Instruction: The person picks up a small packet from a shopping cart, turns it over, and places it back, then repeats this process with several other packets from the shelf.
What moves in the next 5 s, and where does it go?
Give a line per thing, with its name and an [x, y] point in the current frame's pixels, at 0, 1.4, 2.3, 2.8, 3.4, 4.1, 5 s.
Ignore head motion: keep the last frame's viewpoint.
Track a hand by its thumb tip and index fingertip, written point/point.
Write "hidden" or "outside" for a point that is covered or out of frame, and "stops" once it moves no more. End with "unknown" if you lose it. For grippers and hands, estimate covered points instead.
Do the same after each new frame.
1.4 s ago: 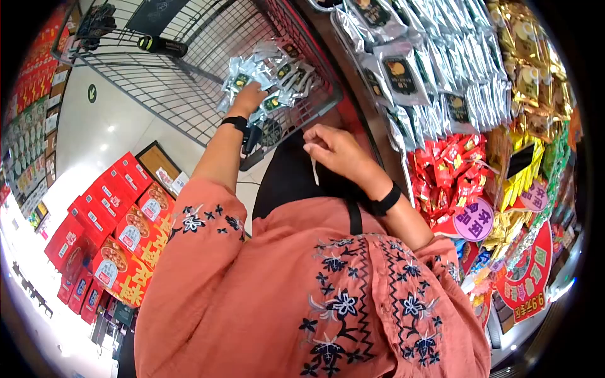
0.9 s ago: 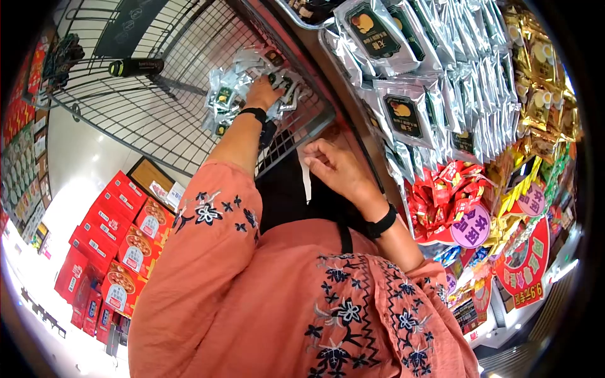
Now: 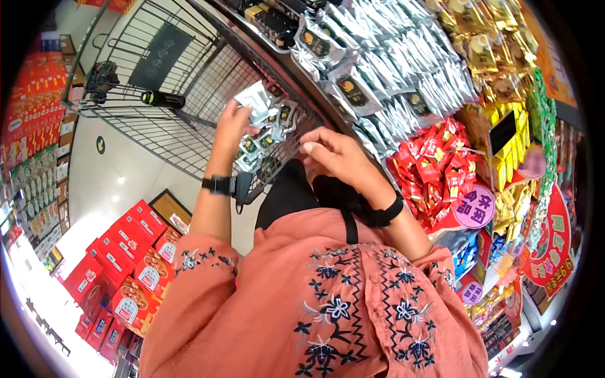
silver snack packet with green label: [253, 100] [438, 121] [427, 115] [423, 117] [419, 118] [416, 124] [412, 105]
left hand: [249, 106]/[252, 104] [420, 125]/[428, 106] [421, 136]/[432, 112] [419, 136]/[436, 109] [418, 141]/[437, 114] [417, 146]/[430, 122] [269, 125]/[263, 120]
right hand: [308, 145]/[303, 145] [448, 140]/[453, 132] [433, 126]/[444, 122] [436, 127]/[444, 117] [432, 128]/[444, 117] [431, 141]/[435, 134] [304, 159]/[301, 141]

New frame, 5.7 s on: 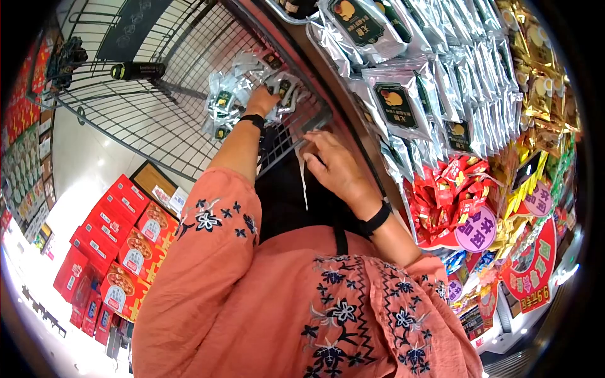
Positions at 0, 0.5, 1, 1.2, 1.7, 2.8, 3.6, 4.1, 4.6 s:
silver snack packet with green label: [269, 91] [252, 98] [390, 232] [430, 252] [433, 236] [469, 181] [459, 146] [456, 144] [460, 157]
left hand: [281, 94]/[265, 91] [248, 108]/[256, 101] [359, 247]/[371, 220] [403, 272]/[428, 261] [423, 245]/[417, 221] [476, 204]/[497, 195] [465, 132]/[483, 130] [469, 140]/[485, 134] [449, 183]/[480, 169]
right hand: [309, 157]/[309, 138] [317, 183]/[315, 165] [430, 261]/[395, 238] [443, 247]/[424, 223] [452, 243]/[437, 227] [474, 200]/[471, 194] [467, 171]/[467, 171] stops

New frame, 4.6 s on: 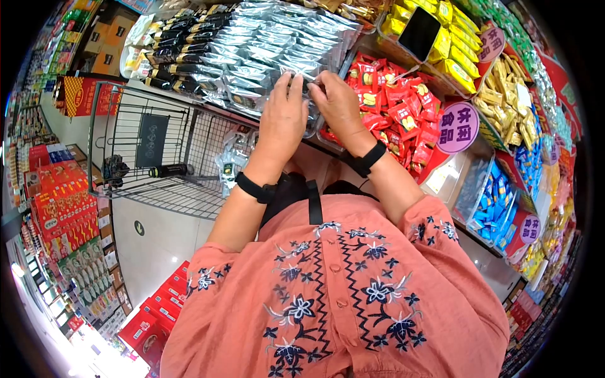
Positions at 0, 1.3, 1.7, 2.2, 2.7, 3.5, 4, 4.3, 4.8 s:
silver snack packet with green label: hidden hidden [255, 141] [255, 141] [255, 141] [255, 141] [248, 143] [232, 152] [236, 156]
left hand: [304, 103]/[299, 76] [283, 117]/[276, 98] [227, 162]/[222, 154] [235, 168]/[230, 163] [235, 170]/[231, 167] [258, 145]/[253, 144] [256, 143]/[254, 147] [236, 155]/[236, 160] [240, 164]/[243, 161]
right hand: [311, 86]/[318, 83] [314, 92]/[320, 87] [319, 92]/[327, 85] [313, 88]/[321, 85] [292, 100]/[289, 89] [268, 131]/[265, 129] [257, 147]/[258, 144] [262, 155]/[261, 147] [263, 167]/[265, 158]

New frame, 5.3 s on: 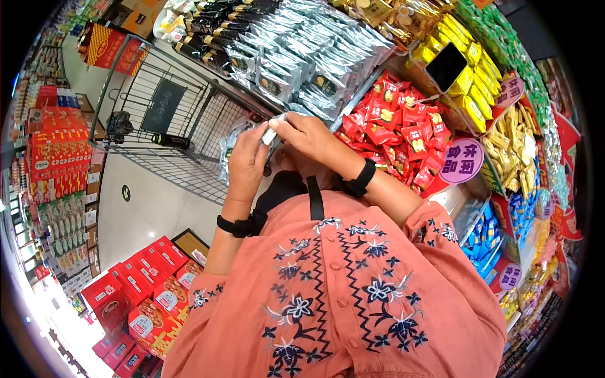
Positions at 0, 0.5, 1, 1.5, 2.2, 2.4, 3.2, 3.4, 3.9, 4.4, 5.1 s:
silver snack packet with green label: [273, 130] [290, 117] [339, 87] [336, 84] [321, 83] [321, 84] stops
left hand: [264, 145]/[266, 125] [267, 130]/[265, 124] [302, 122]/[302, 127] [302, 120]/[299, 129] [300, 120]/[296, 130] [301, 120]/[297, 130] [301, 120]/[299, 129] [302, 117]/[300, 127] [306, 116]/[300, 127] [305, 119]/[303, 122] [303, 115]/[294, 115]
right hand: [274, 125]/[285, 131] [300, 120]/[299, 115] [352, 94]/[347, 88] [346, 94]/[350, 88] [332, 94]/[337, 88] [329, 94]/[336, 87] [323, 93]/[322, 81] [323, 94]/[321, 78] [325, 110]/[320, 103] [315, 136]/[318, 124] [318, 129]/[321, 117]

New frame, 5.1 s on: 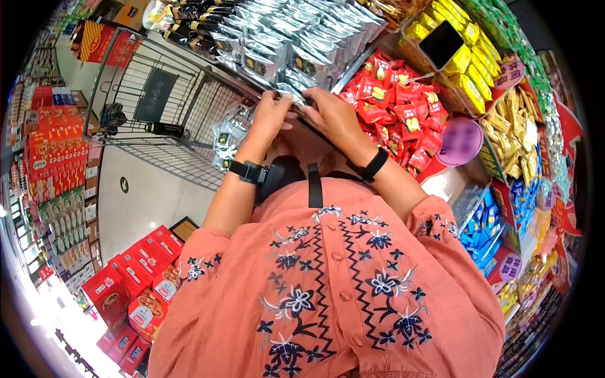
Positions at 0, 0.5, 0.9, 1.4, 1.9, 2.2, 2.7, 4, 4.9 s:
silver snack packet with green label: hidden hidden hidden hidden hidden [236, 114] [245, 111] [250, 110] [313, 91]
left hand: [291, 94]/[282, 96] [287, 94]/[284, 100] [292, 94]/[291, 102] [294, 94]/[292, 101] [238, 127]/[240, 135] [225, 131]/[225, 140] [267, 121]/[263, 124] [242, 120]/[247, 102] [279, 98]/[283, 100]
right hand: [305, 108]/[308, 96] [314, 116]/[320, 109] [308, 113]/[305, 100] [309, 112]/[304, 98] [277, 139]/[274, 131] [259, 145]/[259, 141] [257, 144]/[259, 141] [278, 113]/[274, 100] [329, 98]/[329, 99]

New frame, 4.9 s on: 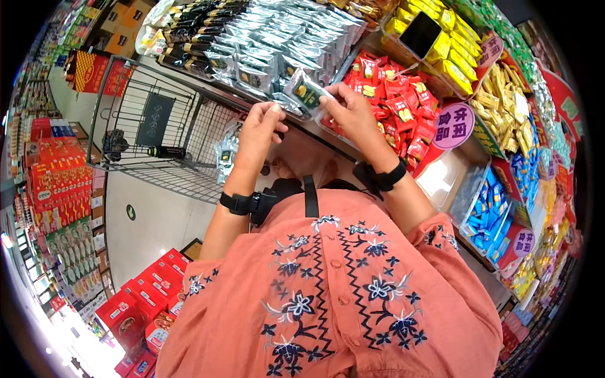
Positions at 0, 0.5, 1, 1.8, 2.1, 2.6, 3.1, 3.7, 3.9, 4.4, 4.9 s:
silver snack packet with green label: [307, 93] [292, 76] [294, 76] [294, 76] [294, 76] [298, 81] [300, 82] [293, 80] stops
left hand: [277, 105]/[280, 107] [288, 102]/[288, 103] [261, 70]/[258, 57] [268, 62]/[271, 51] [269, 61]/[270, 50] [293, 89]/[291, 75] [298, 95]/[293, 76] [206, 110]/[205, 106] [208, 127]/[210, 132] [255, 149]/[250, 150] [263, 153]/[256, 159]
right hand: [323, 100]/[323, 101] [306, 79]/[312, 75] [309, 80]/[316, 77] [305, 79]/[313, 76] [305, 78]/[313, 76] [309, 79]/[314, 72] [317, 83]/[318, 74] [279, 115]/[271, 105] [254, 146]/[249, 138] [254, 148]/[254, 142] [258, 147]/[258, 141]

